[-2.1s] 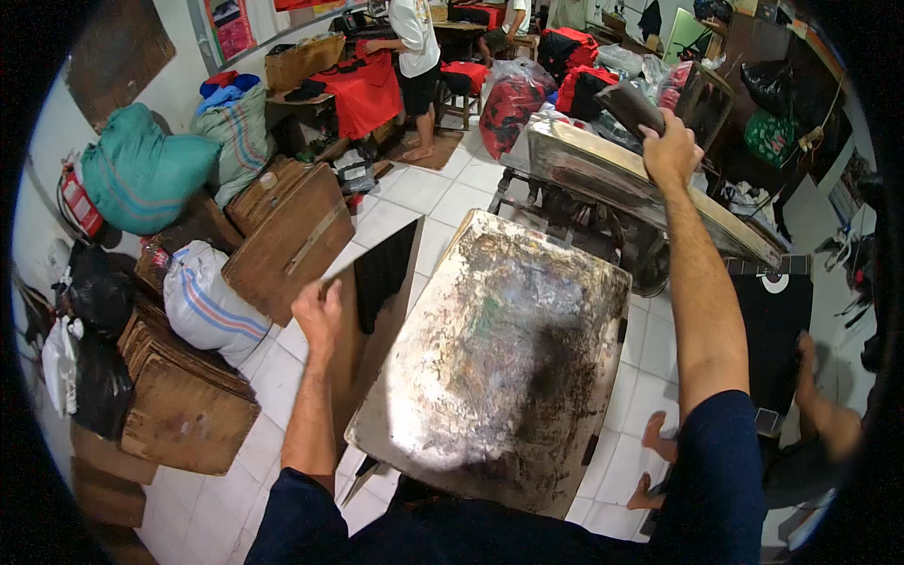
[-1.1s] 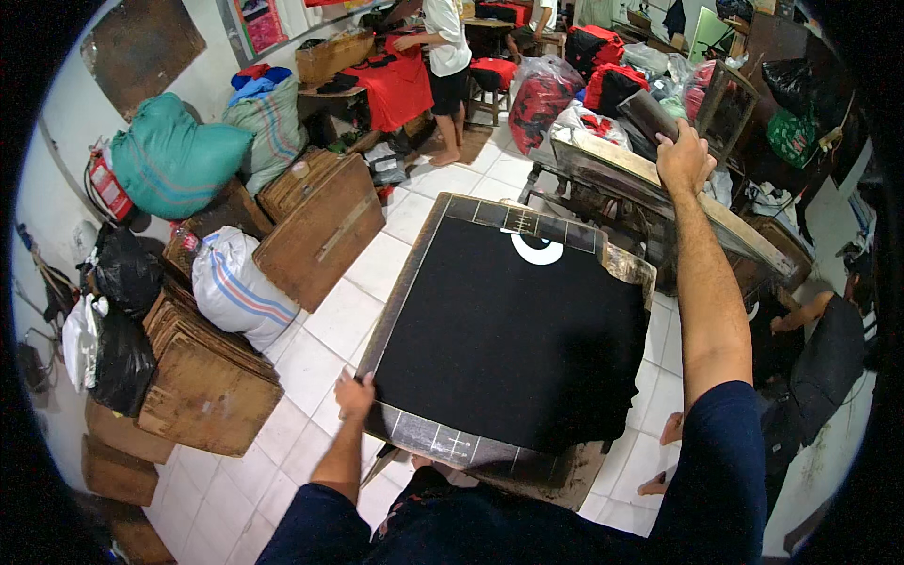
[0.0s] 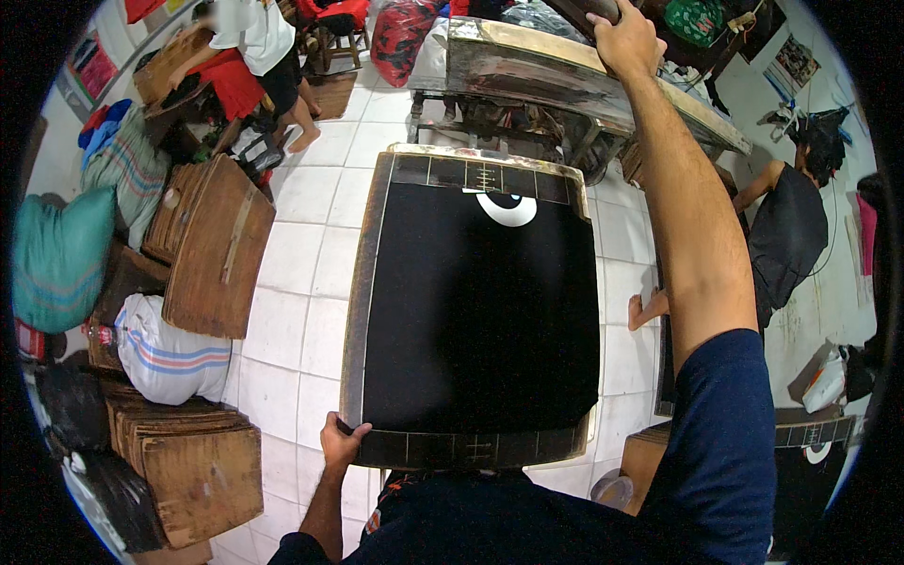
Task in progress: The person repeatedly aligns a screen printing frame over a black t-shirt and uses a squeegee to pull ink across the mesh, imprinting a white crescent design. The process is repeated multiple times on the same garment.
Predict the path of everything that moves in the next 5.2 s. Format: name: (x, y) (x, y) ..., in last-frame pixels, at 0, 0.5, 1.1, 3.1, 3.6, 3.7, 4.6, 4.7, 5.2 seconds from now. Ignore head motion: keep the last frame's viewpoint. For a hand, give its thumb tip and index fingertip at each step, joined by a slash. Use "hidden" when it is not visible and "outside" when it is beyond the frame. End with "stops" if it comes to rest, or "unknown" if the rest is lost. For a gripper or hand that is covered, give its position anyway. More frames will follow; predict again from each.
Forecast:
wooden squeegee: (596, 10) outside (545, 208) (505, 222) (510, 206) (506, 221) (512, 242) (522, 242) (589, 41)
hinged screen printing frame: (582, 85) (581, 71) (555, 194) (532, 222) (533, 217) (531, 218) (533, 217) (542, 213) (568, 110)
left hand: (370, 426)/(343, 424) (369, 418)/(338, 413) (417, 227)/(441, 229) (460, 313)/(422, 268) (467, 311)/(418, 260) (466, 312)/(417, 261) (462, 312)/(422, 260) (463, 303)/(421, 246) (346, 296)/(336, 288)
right hand: (599, 17)/(612, 3) (598, 4)/outside (555, 221)/(557, 201) (511, 231)/(510, 216) (517, 217)/(514, 197) (514, 226)/(512, 204) (522, 253)/(518, 237) (531, 256)/(531, 236) (607, 65)/(614, 43)

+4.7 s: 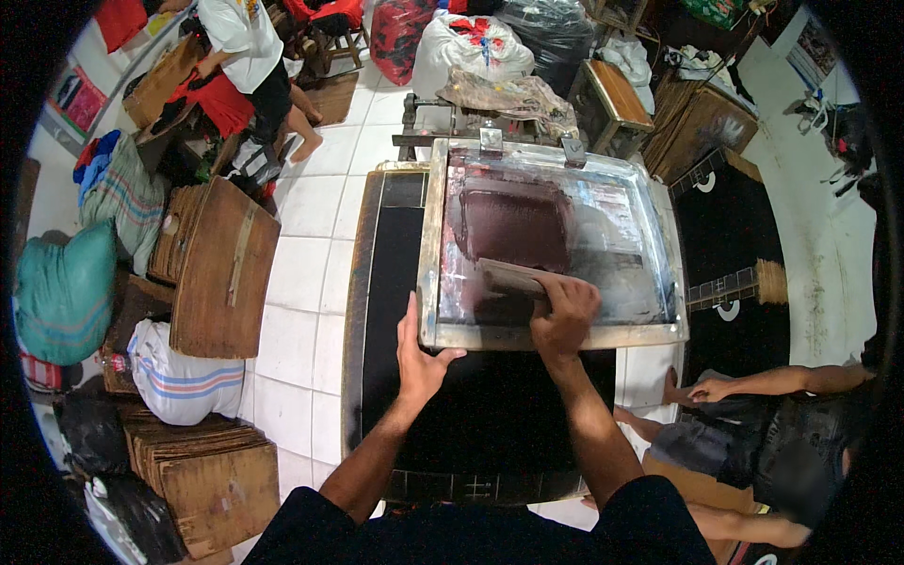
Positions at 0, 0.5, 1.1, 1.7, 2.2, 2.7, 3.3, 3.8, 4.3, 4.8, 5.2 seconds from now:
wooden squeegee: (528, 281) (603, 19) outside outside outside outside outside outside outside outside hidden
hinged screen printing frame: (552, 244) (581, 116) (565, 76) (568, 78) (570, 82) (552, 74) (595, 84) (606, 108) (611, 107) (596, 87) (593, 75)
board with black t-shirt: hidden hidden (402, 397) (401, 404) (404, 404) (307, 338) (271, 380) (440, 336) (454, 323) (483, 349) (482, 347)
left hand: (462, 350)/(408, 291) (342, 330)/(333, 320) (410, 487)/(406, 477) (405, 497)/(398, 488) (388, 513)/(388, 505) (263, 391)/(260, 388) (290, 482)/(283, 461) (528, 489)/(525, 457) (316, 449)/(331, 463) (367, 467)/(349, 463) (367, 464)/(344, 462)
right hand: (539, 297)/(539, 274) (631, 52)/(637, 20) outside outside outside outside outside outside (603, 25)/(621, 1) outside outside

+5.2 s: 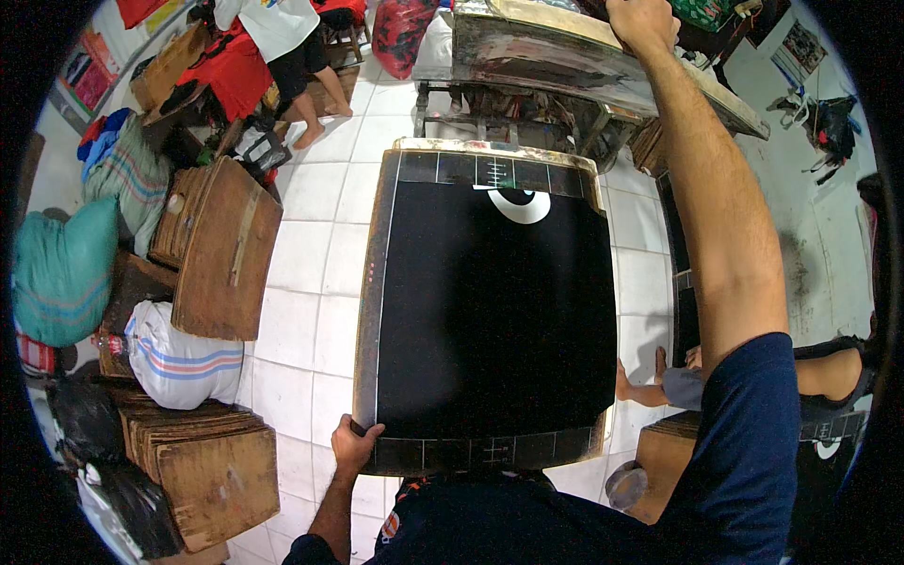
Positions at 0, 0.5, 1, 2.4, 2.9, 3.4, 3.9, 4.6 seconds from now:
wooden squeegee: hidden hidden hidden (539, 229) (510, 159) (503, 200) (506, 189) (518, 183)
hinged screen printing frame: (593, 68) (592, 56) (593, 53) (558, 206) (540, 213) (546, 216) (547, 218) (541, 214)
left hand: (382, 426)/(358, 426) (382, 420)/(353, 409) (379, 422)/(351, 412) (426, 260)/(449, 261) (476, 320)/(431, 279) stops
right hand: outside outside outside (555, 242)/(552, 222) (519, 163)/(518, 151) (505, 205)/(506, 190) (506, 192)/(510, 180) (520, 193)/(521, 173)

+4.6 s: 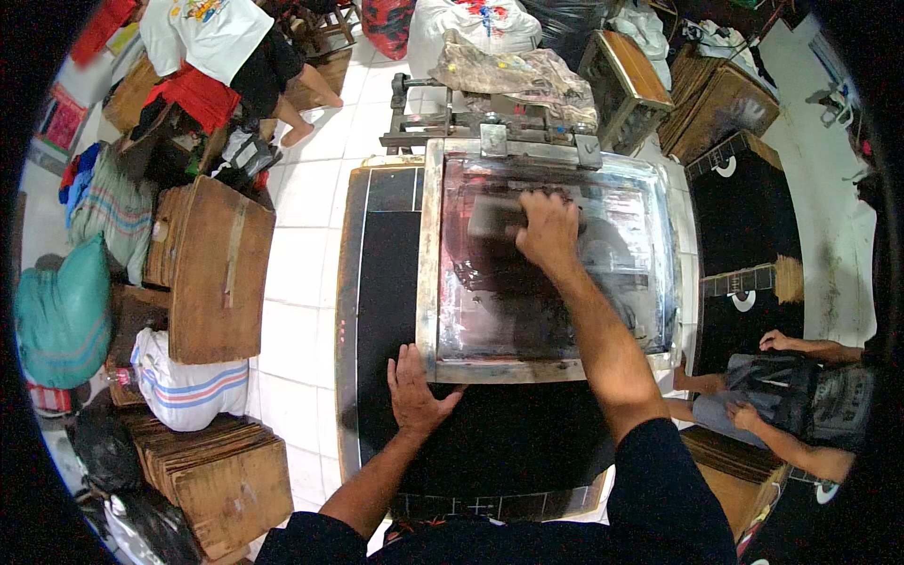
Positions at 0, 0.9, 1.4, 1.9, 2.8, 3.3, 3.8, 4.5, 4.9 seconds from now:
wooden squeegee: (520, 218) (514, 270) (522, 239) (510, 185) (609, 204) outside outside outside outside
hinged screen printing frame: (548, 261) (554, 268) (555, 268) (549, 264) (587, 261) (621, 70) (603, 57) (595, 57) (603, 66)
board with black t-shirt: hidden hidden hidden hidden hidden hidden (399, 406) (335, 379) (281, 391)
left hand: (461, 388)/(413, 347) (466, 374)/(406, 329) (461, 381)/(404, 335) (461, 382)/(403, 336) (441, 338)/(343, 251) (398, 488)/(397, 477) (419, 494)/(409, 479) (318, 461)/(318, 465) (258, 443)/(255, 447)
right hand: (522, 230)/(523, 204) (526, 275)/(520, 260) (532, 248)/(529, 225) (513, 194)/(511, 166) (641, 251)/(653, 212) outside unknown

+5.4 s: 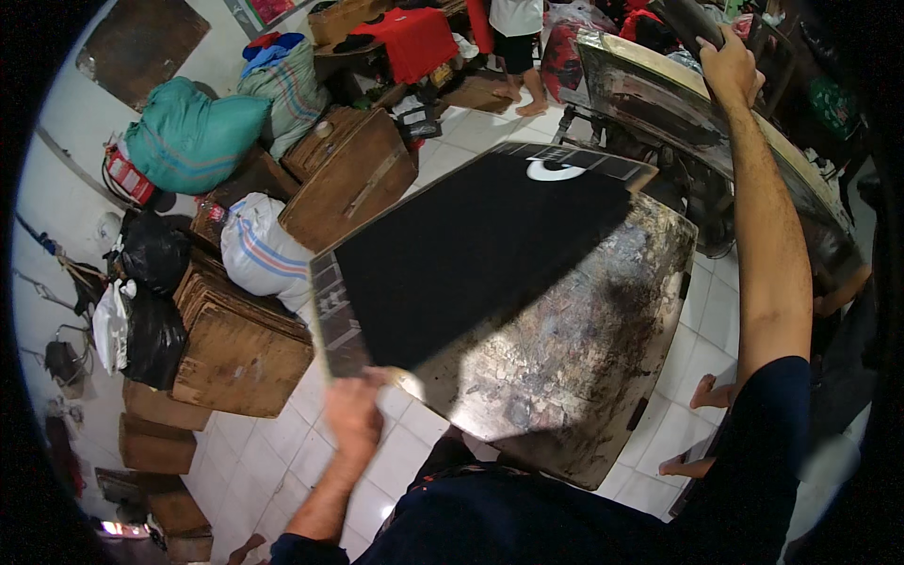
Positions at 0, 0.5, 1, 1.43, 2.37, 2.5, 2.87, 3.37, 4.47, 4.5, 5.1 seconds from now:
wooden squeegee: (695, 24) (689, 53) (706, 65) (711, 72) (722, 50) (724, 46) (688, 107) (626, 238) (610, 244) (607, 241) (634, 214)
hinged screen printing frame: (706, 148) (706, 148) (701, 151) (695, 150) (697, 118) (697, 110) (686, 180) (635, 247) (634, 256) stops
board with black t-shirt: (466, 254) (523, 284) (542, 282) (563, 329) (554, 316) (558, 316) (547, 311) stops
left hand: (370, 394)/(379, 373) (517, 392)/(518, 365) (372, 301)/(371, 317) (401, 355)/(396, 367) (413, 375)/(392, 357) (415, 378)/(394, 359) (494, 276)/(490, 257) (526, 287)/(508, 276) (535, 317)/(521, 265) stops
right hand: (700, 38)/(710, 20) (701, 70)/(714, 54) (715, 83)/(727, 69) (722, 91)/(735, 76) (720, 41)/(731, 32) (720, 41)/(729, 30) (705, 140)/(708, 116) (634, 250)/(636, 231) (608, 249)/(611, 237) (609, 247)/(610, 235) (634, 223)/(639, 208)

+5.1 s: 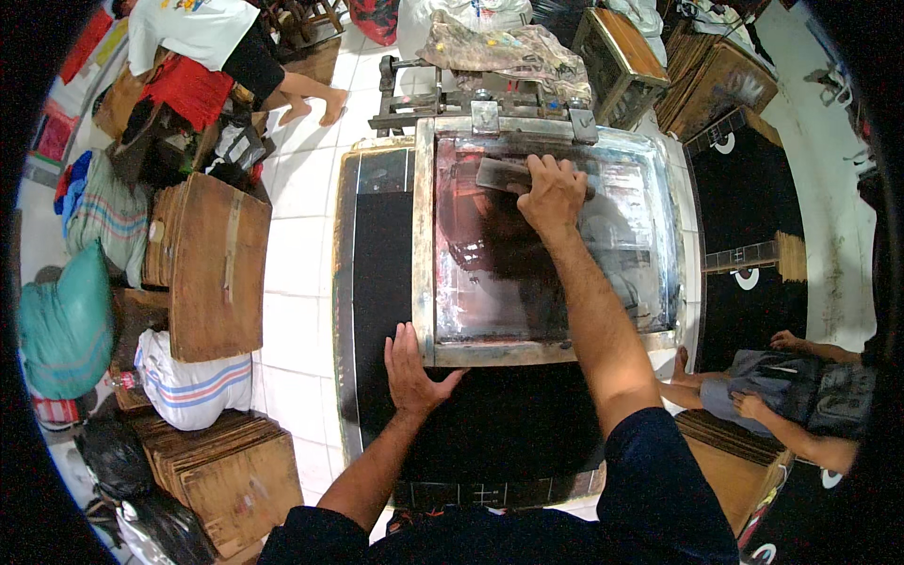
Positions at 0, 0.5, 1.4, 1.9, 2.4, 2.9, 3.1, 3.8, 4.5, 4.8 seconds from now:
wooden squeegee: (528, 178) (519, 219) (503, 151) (512, 251) (508, 153) (515, 248) (513, 235) (529, 308) (593, 38) outside
hinged screen printing frame: (548, 243) (544, 234) (536, 235) (545, 241) (543, 236) (549, 237) (547, 239) (556, 260) (669, 248) (724, 173)
board with black t-shirt: (469, 374) (469, 374) (469, 374) (469, 374) (469, 374) (469, 374) (469, 374) (469, 374) (477, 380) (470, 314)
left hand: (463, 369)/(411, 326) (467, 367)/(415, 326) (464, 372)/(415, 326) (464, 367)/(414, 325) (462, 368)/(412, 326) (463, 367)/(412, 325) (463, 365)/(411, 323) (454, 360)/(404, 318) (391, 317)/(328, 272) (373, 343)/(338, 328)
right hand: (533, 189)/(532, 168) (511, 227)/(522, 209) (511, 162)/(508, 133) (516, 272)/(516, 241) (508, 172)/(509, 147) (517, 254)/(517, 232) (514, 245)/(516, 225) (538, 328)/(532, 312) (609, 97)/(628, 18) outside

